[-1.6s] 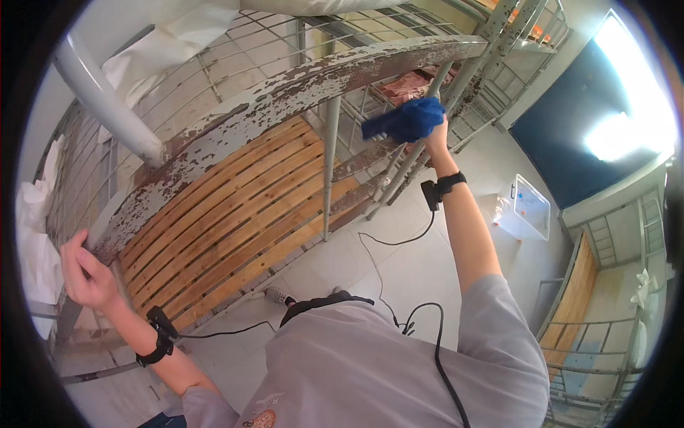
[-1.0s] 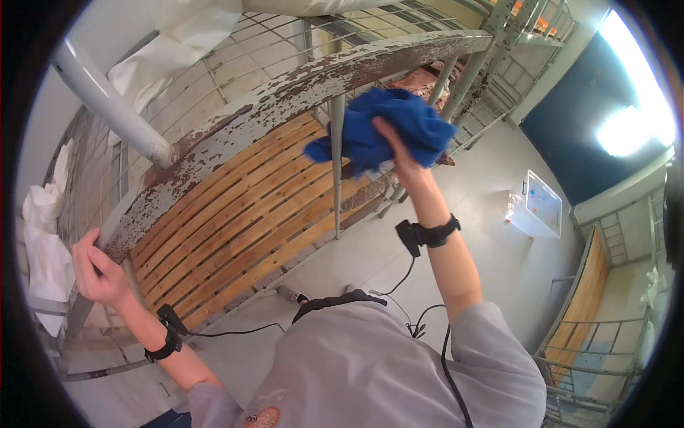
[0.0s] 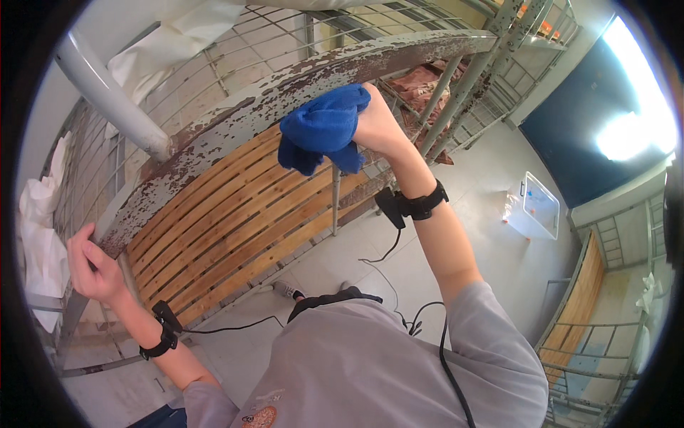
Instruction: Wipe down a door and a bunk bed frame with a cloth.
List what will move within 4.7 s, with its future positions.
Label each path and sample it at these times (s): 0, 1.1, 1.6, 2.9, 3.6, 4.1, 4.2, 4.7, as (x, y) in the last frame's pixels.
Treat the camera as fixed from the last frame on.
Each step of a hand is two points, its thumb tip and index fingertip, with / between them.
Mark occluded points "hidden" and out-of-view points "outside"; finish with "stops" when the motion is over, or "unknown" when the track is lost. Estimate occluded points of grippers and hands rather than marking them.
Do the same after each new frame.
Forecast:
blue cloth: (323, 128) (324, 172) (323, 141) (378, 192) (331, 195) (326, 203) (327, 188) (352, 203)
left hand: (81, 235)/(85, 223) (82, 234)/(86, 218) (88, 229)/(91, 214) (83, 237)/(89, 223) (71, 240)/(76, 225) (69, 250)/(74, 232) (66, 250)/(72, 232) (63, 251)/(69, 236)
right hand: (319, 121)/(321, 109) (320, 162)/(328, 149) (316, 131)/(333, 113) (389, 200)/(383, 175) (323, 190)/(333, 180) (323, 195)/(331, 185) (321, 186)/(330, 175) (362, 197)/(364, 182)

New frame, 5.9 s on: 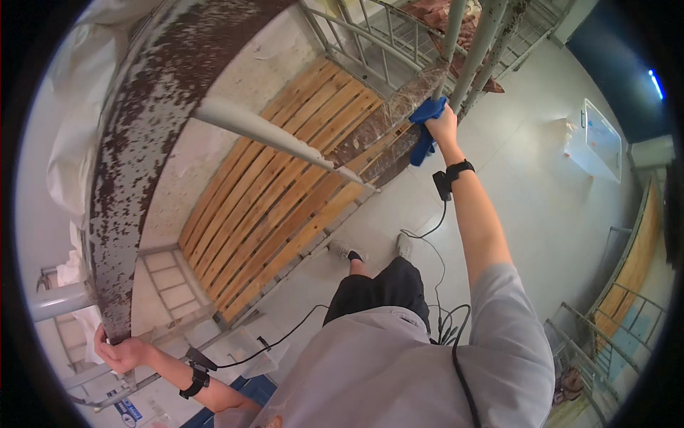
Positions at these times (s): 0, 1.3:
blue cloth: (425, 123) (366, 196)
right hand: (425, 109)/(430, 101) (352, 190)/(358, 181)

